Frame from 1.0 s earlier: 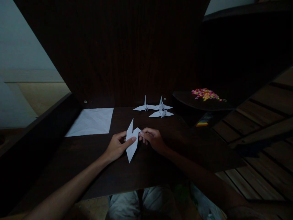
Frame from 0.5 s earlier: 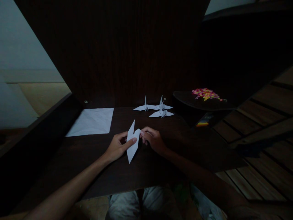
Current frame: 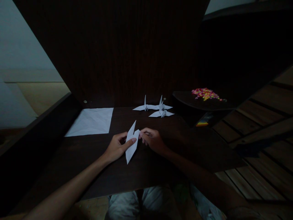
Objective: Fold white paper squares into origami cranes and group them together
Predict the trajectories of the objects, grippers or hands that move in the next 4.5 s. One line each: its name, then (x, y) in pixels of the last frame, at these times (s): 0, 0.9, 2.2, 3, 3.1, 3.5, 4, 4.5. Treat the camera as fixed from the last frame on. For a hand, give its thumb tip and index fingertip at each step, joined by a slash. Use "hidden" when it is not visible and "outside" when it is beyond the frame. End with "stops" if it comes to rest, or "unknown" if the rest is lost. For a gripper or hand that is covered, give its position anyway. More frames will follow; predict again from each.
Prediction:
white origami crane: (132, 142) (131, 137) (135, 132) (134, 137) (134, 137) (134, 137) (134, 133) (136, 131)
left hand: (136, 140)/(136, 139) (132, 134)/(133, 133) (131, 139)/(135, 134) (128, 139)/(135, 138) (127, 139)/(135, 138) (127, 139)/(133, 137) (126, 136)/(131, 134) (129, 134)/(129, 133)
right hand: (140, 134)/(140, 137) (137, 141)/(135, 139) (141, 135)/(137, 135) (139, 138)/(136, 137) (138, 138)/(136, 137) (140, 137)/(138, 137) (143, 134)/(140, 133) (144, 131)/(143, 127)

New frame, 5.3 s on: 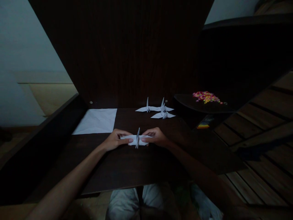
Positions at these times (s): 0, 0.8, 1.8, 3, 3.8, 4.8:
white origami crane: (138, 140) (136, 143) (134, 133) (135, 131) (140, 130) (136, 135)
left hand: (133, 141)/(134, 139) (133, 145)/(133, 143) (130, 135)/(131, 134) (130, 132)/(131, 131) (127, 131)/(126, 125) (135, 136)/(136, 133)
right hand: (143, 142)/(141, 138) (141, 145)/(139, 143) (145, 134)/(144, 131) (141, 134)/(142, 130) (142, 133)/(143, 135) (142, 137)/(140, 135)

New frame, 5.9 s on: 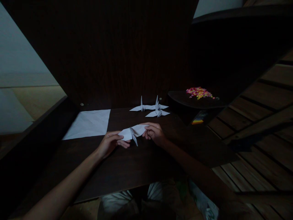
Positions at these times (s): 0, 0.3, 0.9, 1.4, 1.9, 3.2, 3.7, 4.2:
white origami crane: (133, 133) (133, 134) (132, 137) stops
left hand: (124, 138)/(128, 138) (125, 139)/(128, 140) (128, 141)/(131, 138) (129, 143)/(131, 144) (130, 143)/(131, 142) (130, 141)/(132, 132) (131, 140)/(132, 131) (131, 141)/(134, 132)
right hand: (145, 128)/(139, 126) (146, 128)/(139, 126) (142, 131)/(139, 129) (139, 137)/(136, 135) (138, 138)/(137, 137) (136, 141)/(133, 132) stops

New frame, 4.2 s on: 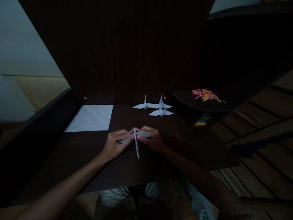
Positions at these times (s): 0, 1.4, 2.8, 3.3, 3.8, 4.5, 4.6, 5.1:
left hand: (134, 138)/(137, 130) (133, 137)/(137, 129) (132, 135)/(134, 134) (135, 141)/(133, 145) (136, 142)/(133, 146) (134, 141)/(132, 144) stops
right hand: (138, 138)/(134, 129) (138, 137)/(133, 130) (138, 136)/(139, 141) (138, 137)/(138, 138) (137, 139)/(138, 139) (139, 136)/(140, 137) (140, 135)/(141, 136) (143, 132)/(143, 133)

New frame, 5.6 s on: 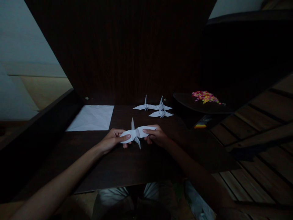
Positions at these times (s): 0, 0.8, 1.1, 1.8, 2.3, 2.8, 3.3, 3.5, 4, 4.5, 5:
white origami crane: (136, 134) (129, 126) (130, 126) (132, 128) (137, 128) (138, 129) (134, 131) (134, 131) (136, 132) (143, 123) (136, 124)
left hand: (132, 137)/(131, 141) (127, 129)/(128, 129) (130, 131)/(127, 129) (131, 133)/(131, 130) (126, 126)/(127, 126) (124, 126)/(124, 122) (127, 133)/(130, 131) (126, 132)/(129, 132) (125, 129)/(127, 128) (124, 128)/(127, 126) (128, 133)/(131, 124)
right hand: (143, 131)/(144, 133) (151, 120)/(149, 120) (142, 129)/(142, 124) (142, 133)/(139, 132) (144, 129)/(143, 129) (146, 125)/(146, 127) (143, 132)/(141, 132) (143, 133)/(141, 133) (143, 132)/(141, 132) (150, 121)/(149, 123) (144, 120)/(143, 123)

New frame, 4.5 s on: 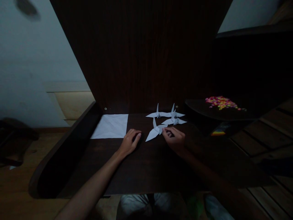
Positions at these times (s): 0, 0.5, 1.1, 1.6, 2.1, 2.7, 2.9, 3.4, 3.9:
white origami crane: (157, 131) (151, 132) (149, 134) (156, 127) (159, 123) (154, 123) (150, 128) (148, 134) (150, 133)
left hand: (140, 135)/(142, 133) (144, 141)/(146, 132) (140, 141)/(146, 137) (145, 143)/(145, 128) (143, 141)/(146, 133) (142, 138)/(145, 130) (140, 137)/(142, 128) (139, 140)/(148, 137) (146, 146)/(148, 142)
right hand: (165, 129)/(163, 131) (158, 128)/(158, 131) (153, 135)/(153, 136) (161, 128)/(160, 129) (163, 124)/(163, 126) (158, 123)/(158, 126) (156, 127)/(156, 131) (150, 137)/(150, 137) (152, 135)/(152, 135)

